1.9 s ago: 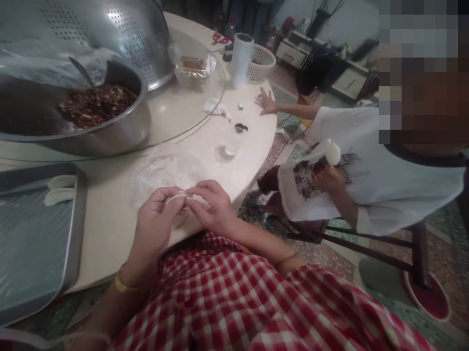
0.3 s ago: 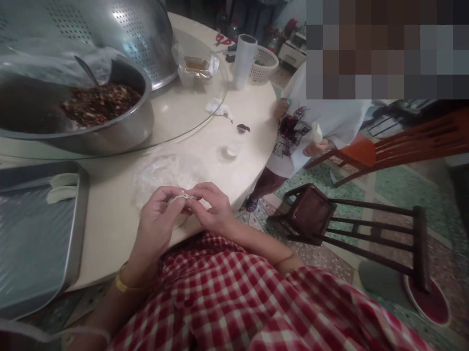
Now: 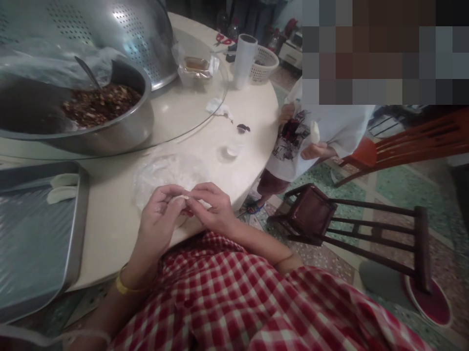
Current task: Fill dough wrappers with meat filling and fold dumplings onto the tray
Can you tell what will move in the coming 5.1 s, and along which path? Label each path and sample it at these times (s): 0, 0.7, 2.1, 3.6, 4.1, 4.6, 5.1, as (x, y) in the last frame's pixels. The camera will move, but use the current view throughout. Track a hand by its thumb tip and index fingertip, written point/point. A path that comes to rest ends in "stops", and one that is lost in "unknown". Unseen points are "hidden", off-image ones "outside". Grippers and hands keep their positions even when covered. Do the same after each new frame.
folded dumpling: (187, 200) (183, 202) (203, 211) (208, 214) stops
left hand: (187, 197)/(182, 195) (185, 194)/(180, 183) (205, 211)/(208, 205) (211, 215)/(215, 214) (210, 216)/(212, 208) (196, 210)/(201, 208) (201, 211)/(208, 210)
right hand: (188, 200)/(182, 197) (190, 197)/(177, 193) (200, 169)/(169, 167) (202, 178)/(174, 177) (200, 181)/(171, 175) (200, 181)/(174, 175) (200, 183)/(175, 178)

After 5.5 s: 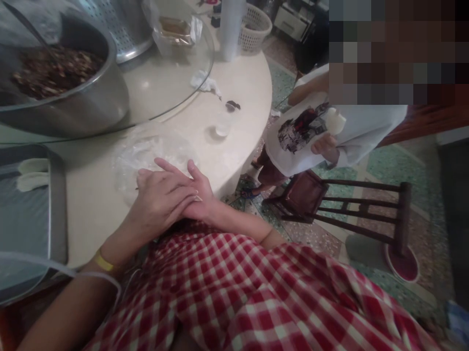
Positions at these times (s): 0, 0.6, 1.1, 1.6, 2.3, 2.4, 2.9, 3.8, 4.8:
folded dumpling: (195, 198) (194, 196) (192, 192) (196, 191) (190, 187) (190, 188) (191, 190) (188, 189) (174, 203)
left hand: (193, 198)/(197, 193) (188, 194)/(192, 190) (180, 191)/(183, 190) (187, 189)/(193, 184) (178, 192)/(174, 194) (177, 191)/(174, 196) (176, 194)/(173, 197) (173, 192)/(169, 191) (162, 201)/(168, 194)
right hand: (186, 165)/(151, 159) (185, 164)/(153, 159) (195, 162)/(167, 154) (196, 161)/(169, 152) (204, 157)/(173, 146) (204, 157)/(174, 146) (205, 156)/(176, 146) (202, 154)/(172, 144) (168, 170)/(132, 166)

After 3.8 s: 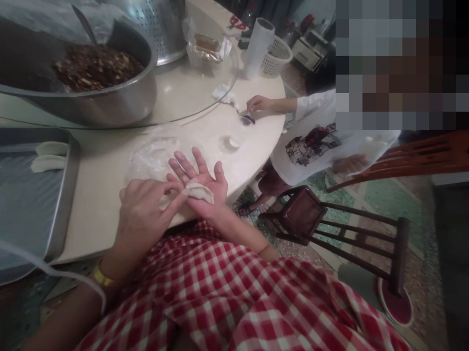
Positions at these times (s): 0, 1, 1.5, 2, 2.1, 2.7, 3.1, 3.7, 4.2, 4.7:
folded dumpling: (199, 193) (182, 206) (166, 220) (128, 223) (79, 224) (40, 182) (45, 182) (54, 185) (51, 182) (52, 180)
left hand: (185, 195)/(181, 193) (173, 202)/(180, 195) (159, 221)/(168, 216) (120, 219)/(134, 214) (82, 216)/(100, 209) (36, 181)/(45, 185) (38, 176)/(58, 174) (43, 187)/(38, 200) (55, 178)/(68, 180) (46, 176)/(58, 175)
right hand: (216, 161)/(190, 148) (182, 172)/(150, 163) (158, 183)/(116, 182) (134, 178)/(84, 182) (127, 170)/(69, 176) (153, 148)/(116, 154) (152, 147)/(125, 153) (151, 148)/(130, 155) (153, 150)/(132, 156) (156, 150)/(134, 157)

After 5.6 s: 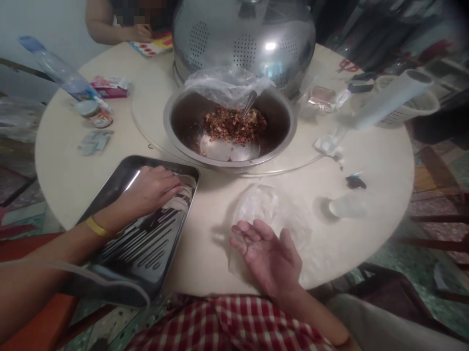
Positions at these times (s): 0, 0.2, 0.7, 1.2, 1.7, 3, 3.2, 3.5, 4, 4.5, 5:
left hand: (182, 187)/(178, 189) (183, 187)/(175, 190) (182, 188)/(180, 189) (178, 202)/(178, 198) (181, 198)/(177, 199) (174, 198)/(174, 197) (172, 187)/(171, 185) (173, 194)/(172, 192) (173, 202)/(173, 205) (172, 190)/(175, 188) (177, 189)/(176, 192)

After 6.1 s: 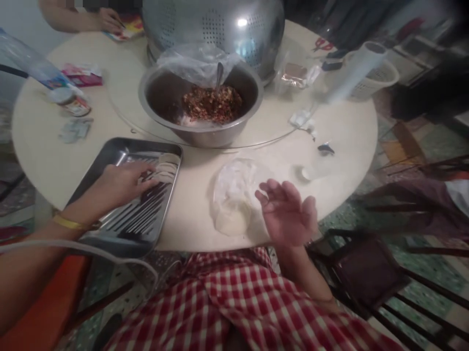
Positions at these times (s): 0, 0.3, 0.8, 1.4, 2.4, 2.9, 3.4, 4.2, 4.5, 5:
round dough wrapper: (233, 216) (233, 216) (233, 216) (233, 216) (232, 215) (237, 209) (241, 200) (227, 168) (213, 172) (208, 173)
metal spoon: (219, 76) (219, 76) (219, 76) (219, 76) (219, 76) (219, 76) (219, 76) (239, 74) (219, 84) (191, 85)
left hand: (158, 177)/(155, 172) (154, 180)/(149, 184) unknown
right hand: (309, 195)/(286, 187) (315, 206)/(292, 201) (249, 215)/(243, 203) (245, 217)/(239, 209) (238, 205)/(238, 204) (244, 194)/(243, 196) (243, 193)/(240, 194) (246, 73)/(239, 79) (213, 81)/(210, 81) (188, 81)/(187, 88)

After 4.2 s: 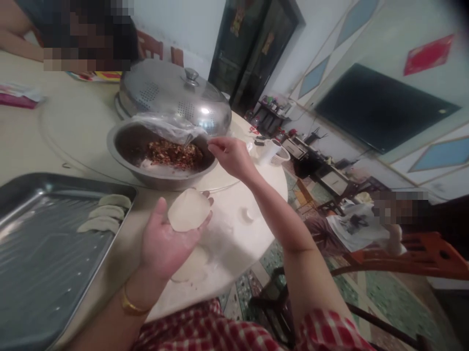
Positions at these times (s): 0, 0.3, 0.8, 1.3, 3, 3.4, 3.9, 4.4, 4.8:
round dough wrapper: (188, 211) (175, 216) (171, 217) (170, 217) (172, 219) (169, 215) (171, 213) stops
metal spoon: (203, 142) (185, 142) (161, 139) (166, 145) (184, 148) (203, 174) (198, 186) (210, 181) (209, 185)
left hand: (166, 197)/(195, 191) (152, 207)/(177, 192) (149, 211)/(173, 192) (148, 211)/(174, 192) (150, 211)/(173, 197) (140, 207)/(164, 192) (146, 209)/(172, 196) (147, 207)/(170, 193) (151, 206)/(174, 195)
right hand: (209, 146)/(204, 147) (183, 141)/(179, 140) (161, 138)/(158, 142) (165, 144)/(169, 154) (192, 133)/(189, 138) (204, 147)/(205, 163) (194, 175)/(193, 185) (221, 164)/(219, 174) (212, 169)/(215, 177)

